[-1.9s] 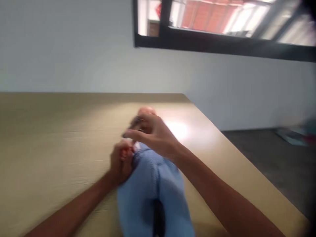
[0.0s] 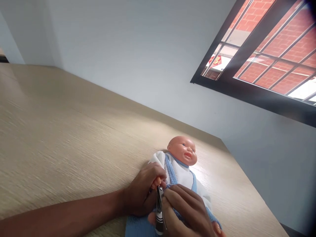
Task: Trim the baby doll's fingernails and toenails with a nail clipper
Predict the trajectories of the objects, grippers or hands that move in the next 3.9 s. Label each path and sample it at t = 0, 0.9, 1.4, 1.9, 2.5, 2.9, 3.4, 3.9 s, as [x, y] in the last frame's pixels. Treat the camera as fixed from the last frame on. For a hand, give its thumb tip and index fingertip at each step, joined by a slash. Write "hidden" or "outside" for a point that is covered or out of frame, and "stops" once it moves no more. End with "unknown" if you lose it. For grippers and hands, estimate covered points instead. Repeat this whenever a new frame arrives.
metal nail clipper: [160, 209] [181, 186] [180, 181] [176, 184] [173, 185] [173, 185] [168, 186] [164, 182]
left hand: [161, 186]/[164, 184] [164, 166]/[168, 155] [165, 166]/[169, 155] [161, 166]/[168, 155] [159, 165]/[167, 155] [160, 165]/[169, 154] [159, 166]/[168, 153] [158, 165]/[163, 155]
right hand: [163, 202]/[163, 218] [178, 185]/[183, 175] [174, 180]/[178, 172] [174, 184]/[172, 175] [173, 187]/[171, 178] [170, 184]/[170, 179] [171, 189]/[164, 179] [171, 194]/[159, 176]

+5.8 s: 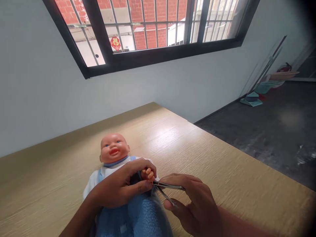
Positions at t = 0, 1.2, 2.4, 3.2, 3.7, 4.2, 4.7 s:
metal nail clipper: [165, 190] [154, 215] [158, 212] [158, 216] [159, 211] [157, 210] [153, 206]
baby doll in blue overalls: [124, 201] [121, 209] [120, 209] [121, 211] stops
left hand: [156, 182]/[156, 181] [159, 188]/[161, 189] [160, 190]/[164, 192] [160, 189]/[161, 197] [159, 190]/[164, 198] [158, 190]/[170, 192] [155, 188]/[158, 185]
right hand: [167, 202]/[161, 188] [154, 217]/[151, 209] [160, 218]/[157, 204] [158, 212]/[156, 209] [159, 209]/[155, 202] [160, 206]/[156, 207] [157, 201]/[153, 201]

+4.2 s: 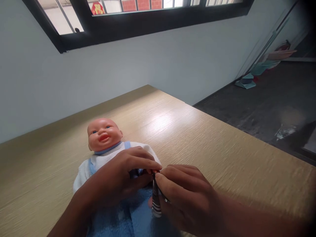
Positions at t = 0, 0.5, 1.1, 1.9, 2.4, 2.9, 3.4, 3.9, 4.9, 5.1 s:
metal nail clipper: [156, 196] [152, 192] [154, 191] [235, 224] hidden hidden hidden hidden hidden hidden
baby doll in blue overalls: [116, 199] [116, 200] [117, 201] [121, 212] outside outside outside outside outside outside
left hand: [156, 174]/[169, 174] [153, 172]/[156, 168] [154, 173]/[156, 173] [150, 177]/[153, 185] outside unknown
right hand: [159, 191]/[155, 191] [156, 187]/[151, 186] [154, 187]/[153, 193] outside unknown

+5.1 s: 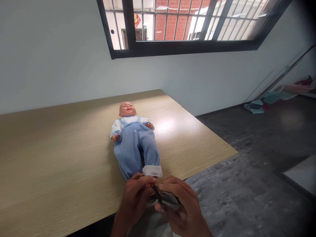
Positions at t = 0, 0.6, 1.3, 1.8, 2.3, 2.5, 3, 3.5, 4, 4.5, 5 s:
metal nail clipper: [161, 197] [155, 199] [154, 196] [144, 197] [136, 197] [134, 193] [133, 191] [152, 205] [147, 205] [145, 204] [140, 202]
left hand: [152, 185]/[157, 183] [151, 187]/[156, 183] [150, 187]/[156, 183] [150, 188]/[155, 187] [150, 188]/[152, 195] [149, 187]/[148, 198] [148, 186]/[146, 195] [149, 183]/[154, 181] [150, 187]/[154, 181] [148, 198]/[154, 181] [152, 188]/[154, 180]
right hand: [158, 203]/[157, 193] [151, 199]/[149, 198] [150, 199]/[148, 195] [141, 192]/[145, 199] [140, 190]/[139, 199] [137, 191]/[136, 196] [136, 188]/[136, 191] [148, 211]/[148, 197] [147, 204]/[142, 198] [144, 200]/[138, 199] [141, 197]/[135, 196]

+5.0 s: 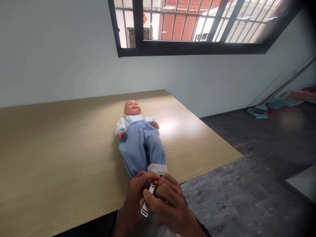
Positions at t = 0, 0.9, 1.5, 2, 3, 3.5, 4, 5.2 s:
metal nail clipper: [148, 200] [140, 195] [160, 178] [157, 181] [140, 188] [132, 190] [133, 191] [153, 182]
left hand: [158, 187]/[159, 179] [157, 187]/[159, 180] [150, 180]/[156, 178] [151, 181]/[156, 179] unknown
right hand: [148, 195]/[143, 194] [144, 189]/[138, 189] [159, 185]/[161, 168] [156, 184]/[157, 172] [145, 182]/[131, 175] [137, 188]/[126, 180] [138, 188]/[130, 188] [155, 189]/[154, 173]

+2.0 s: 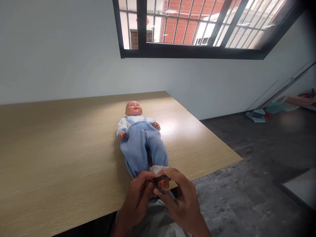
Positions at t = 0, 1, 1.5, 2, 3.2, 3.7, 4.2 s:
metal nail clipper: [159, 182] [143, 188] [134, 190] [135, 191] [154, 183] [158, 177] [156, 177]
right hand: [158, 185]/[160, 173] [147, 183]/[134, 175] [139, 189]/[129, 180] [140, 189]/[132, 188] [156, 190]/[155, 174] [161, 180]/[161, 168] [159, 176]/[149, 169]

